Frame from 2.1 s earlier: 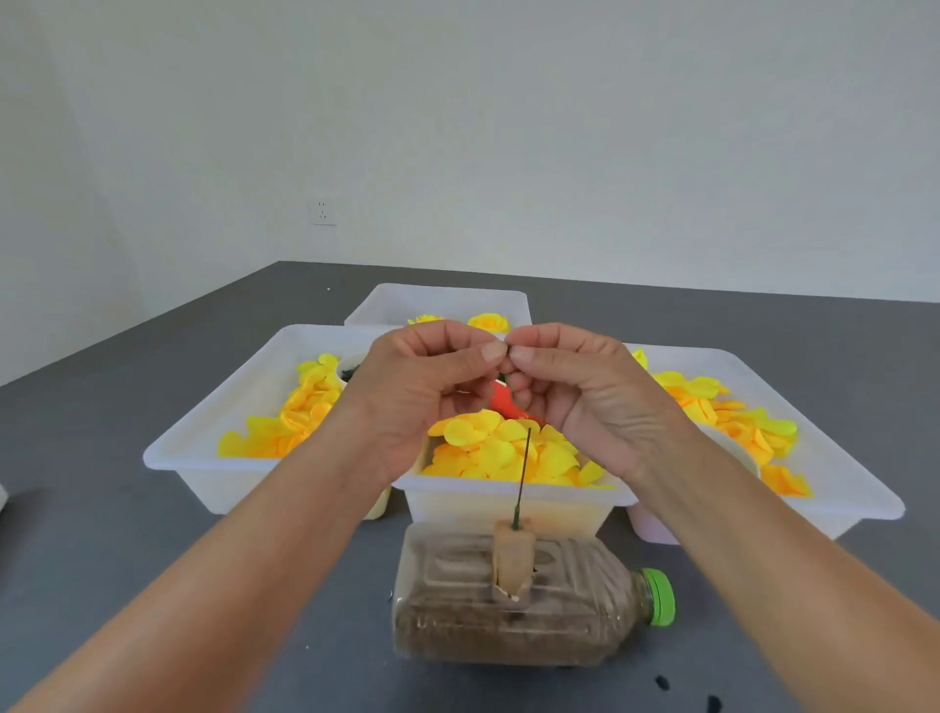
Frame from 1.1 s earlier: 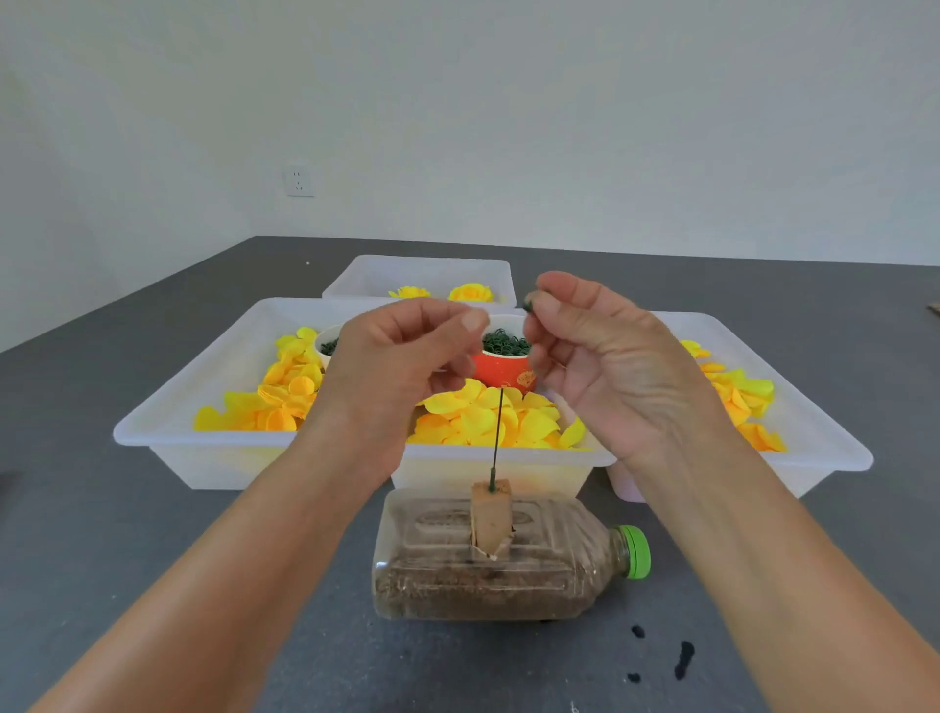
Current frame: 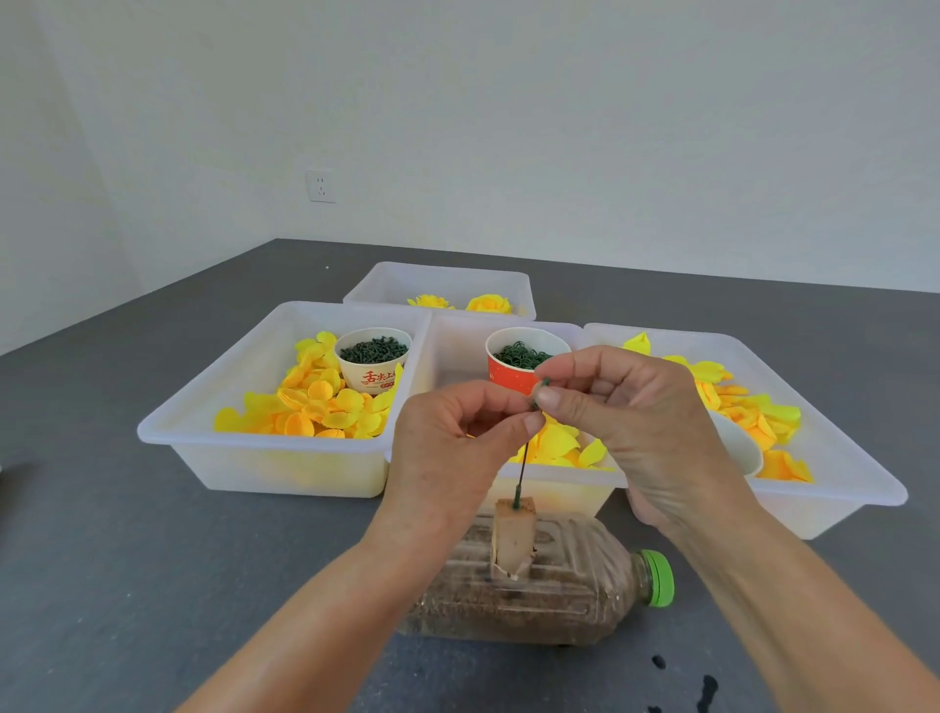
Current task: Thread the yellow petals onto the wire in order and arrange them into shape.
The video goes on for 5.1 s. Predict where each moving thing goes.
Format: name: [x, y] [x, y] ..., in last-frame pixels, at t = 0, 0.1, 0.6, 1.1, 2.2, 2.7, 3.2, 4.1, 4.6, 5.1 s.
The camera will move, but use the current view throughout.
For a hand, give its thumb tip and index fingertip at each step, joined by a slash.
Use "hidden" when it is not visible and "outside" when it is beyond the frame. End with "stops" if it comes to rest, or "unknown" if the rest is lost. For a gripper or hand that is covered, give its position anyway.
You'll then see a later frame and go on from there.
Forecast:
small green plastic stem sleeve: [542, 387] [541, 387] [539, 382] [539, 396] [546, 393] [542, 396] [538, 390] [538, 399] [536, 390] [533, 418]
left hand: [545, 416]/[546, 415] [544, 417]/[544, 414] [542, 418]/[545, 416] [546, 416]/[546, 416] [546, 419]/[547, 418] [546, 418]/[553, 421] [548, 410]/[550, 413] [542, 418]/[547, 419] [542, 418]/[549, 420] [535, 443]/[520, 416]
right hand: [528, 398]/[539, 375] [526, 399]/[533, 381] [529, 398]/[526, 378] [542, 402]/[533, 389] [549, 408]/[531, 379] [550, 396]/[537, 388] [531, 391]/[530, 379] [540, 399]/[532, 390] [537, 398]/[524, 382] [522, 428]/[524, 406]

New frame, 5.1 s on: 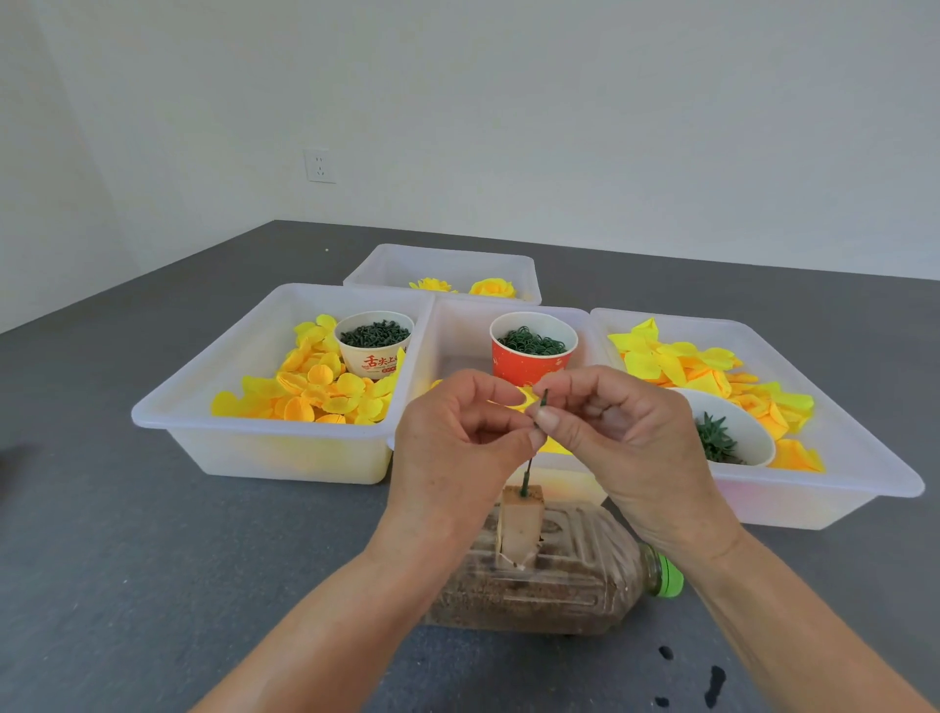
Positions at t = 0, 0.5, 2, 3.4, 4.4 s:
small green plastic stem sleeve: [542, 404] [529, 460] stops
yellow fabric petal layer: hidden hidden hidden [474, 335] [544, 336]
left hand: [544, 430]/[530, 402] [485, 452]/[516, 433] [375, 328]/[384, 333] [435, 297]/[452, 298] [529, 349]/[525, 341]
right hand: [531, 414]/[535, 392] [522, 464]/[529, 453] [527, 374]/[525, 379] [463, 318]/[457, 326] [521, 307]/[513, 313]

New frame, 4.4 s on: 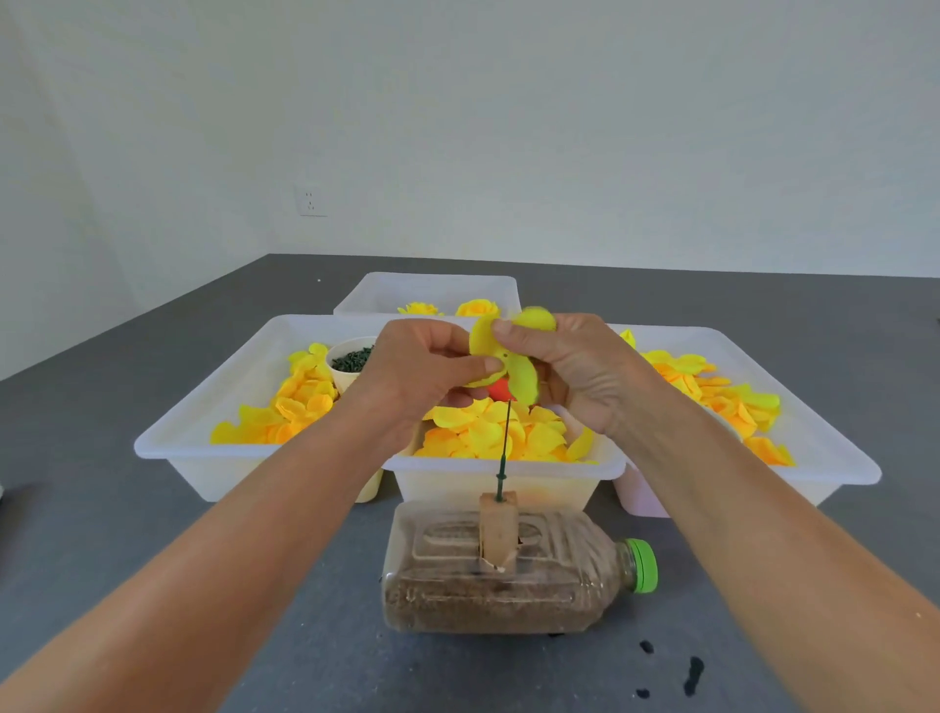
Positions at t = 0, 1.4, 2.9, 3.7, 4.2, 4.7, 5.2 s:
yellow fabric petal layer: [511, 353] [506, 350] [509, 412] [512, 431] [512, 474] [510, 487] [509, 496]
left hand: [497, 365]/[495, 359] [493, 342]/[493, 334] [464, 386]/[481, 387] [486, 399]/[489, 404] [483, 438]/[489, 442] [480, 445]/[488, 457] [479, 456]/[478, 471]
right hand: [487, 328]/[482, 334] [512, 336]/[516, 346] [527, 400]/[527, 377] [519, 420]/[520, 406] [510, 457]/[511, 445] [498, 463]/[508, 447] [500, 474]/[505, 454]

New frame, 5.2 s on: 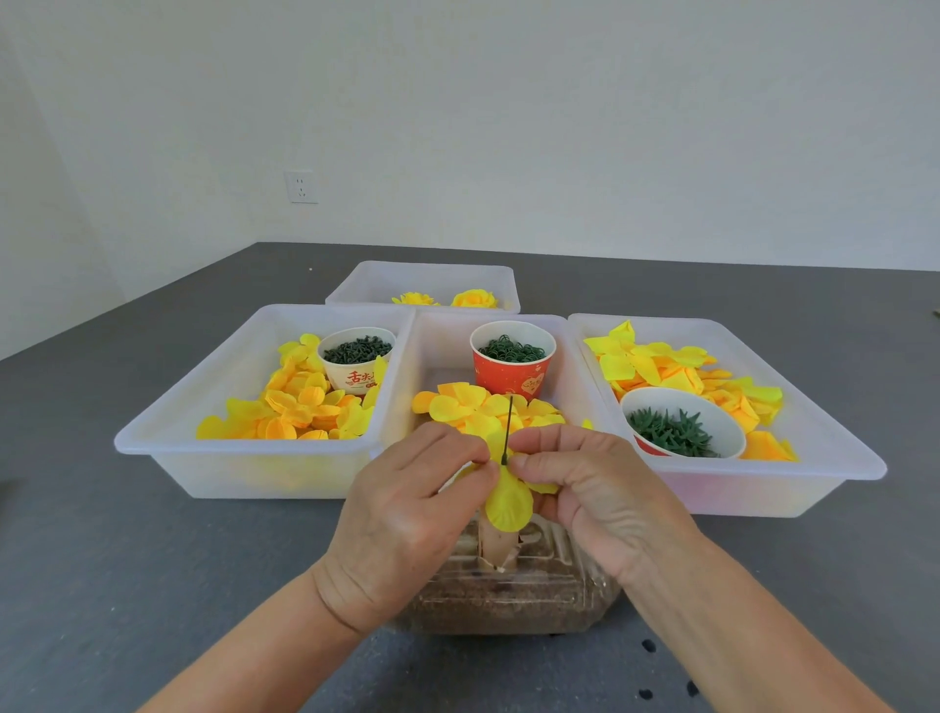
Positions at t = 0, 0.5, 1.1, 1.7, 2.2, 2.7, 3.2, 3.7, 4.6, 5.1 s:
left hand: [478, 452]/[478, 467] [482, 463]/[479, 475] [439, 448]/[462, 445] [493, 482]/[490, 480] [468, 456]/[487, 473] [483, 471]/[491, 469] [455, 348]/[467, 355] [462, 357]/[472, 366] [429, 361]/[422, 344] [440, 336]/[443, 326]
right hand: [500, 471]/[506, 450] [496, 475]/[502, 470] [501, 465]/[493, 450] [496, 478]/[491, 472] [511, 464]/[497, 451] [513, 467]/[500, 451] [541, 327]/[532, 328] [505, 353]/[504, 353] [521, 341]/[510, 342] [522, 331]/[516, 319]

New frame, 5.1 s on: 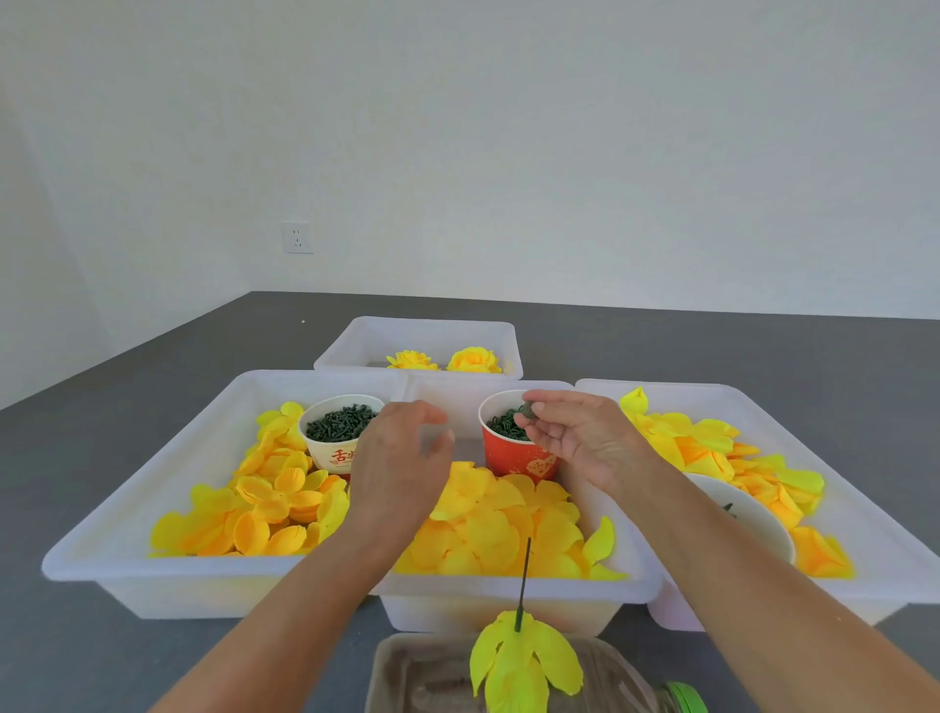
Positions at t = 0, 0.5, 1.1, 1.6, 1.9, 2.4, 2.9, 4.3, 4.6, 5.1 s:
round green plastic spacer cap: [526, 412] [552, 425] [553, 487] [549, 543] [534, 548] [530, 547] [526, 565] [517, 552] [523, 546] [529, 544]
left hand: [437, 424]/[441, 410] [532, 434]/[544, 416] [542, 493]/[553, 486] [530, 570]/[532, 549] [540, 559]/[548, 553] [541, 563]/[539, 561] [534, 576]/[527, 576] [534, 578]/[533, 582] stops
right hand: [530, 413]/[522, 399] [569, 430]/[547, 408] [542, 511]/[541, 477] [553, 565]/[536, 529] [521, 558]/[525, 539] [519, 561]/[523, 535] [519, 585]/[523, 553] [511, 560]/[507, 545] [510, 554]/[514, 537] [518, 550]/[523, 542]

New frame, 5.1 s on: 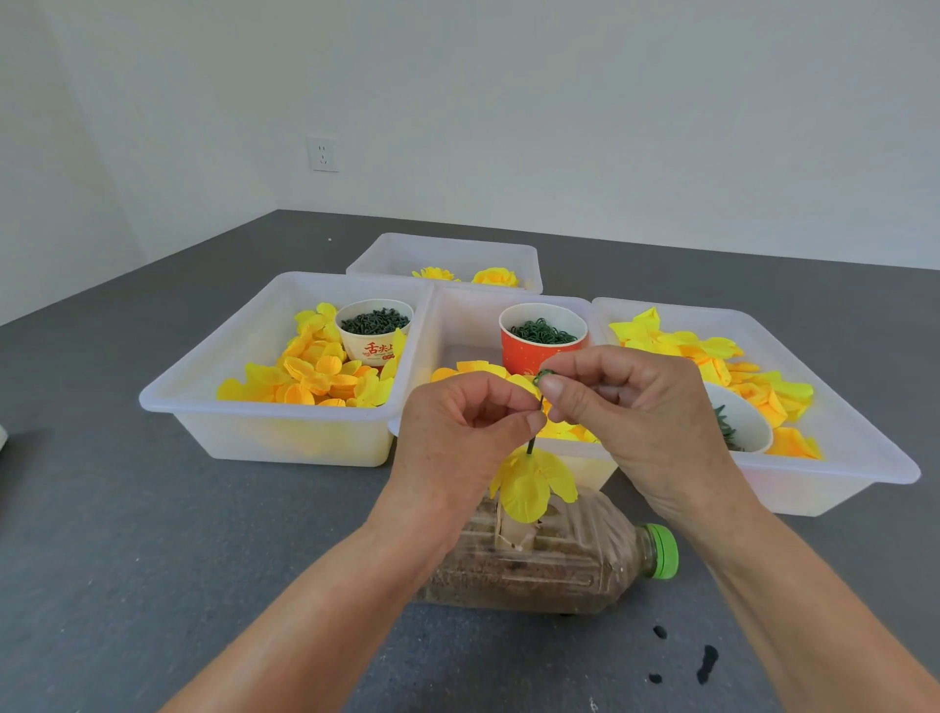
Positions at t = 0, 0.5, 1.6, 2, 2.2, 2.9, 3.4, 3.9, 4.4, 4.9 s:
round green plastic spacer cap: [543, 378] [542, 388] [532, 439] [528, 442] [531, 446] [534, 446] [530, 447] [532, 447] [526, 452] [526, 453]
left hand: [545, 416]/[547, 412] [544, 416]/[544, 408] [525, 438]/[533, 421] [522, 434]/[531, 428] [527, 434]/[535, 439] [526, 431]/[518, 445] [526, 442]/[528, 440] [521, 442]/[526, 458] [519, 435]/[532, 433] [524, 450]/[526, 448]
right hand: [534, 386]/[539, 372] [533, 400]/[540, 377] [522, 454]/[526, 432] [527, 451]/[528, 426] [526, 445]/[526, 436] [538, 439]/[536, 429] [526, 451]/[525, 438] [521, 457]/[521, 449] [522, 446]/[525, 444] [519, 453]/[523, 447]

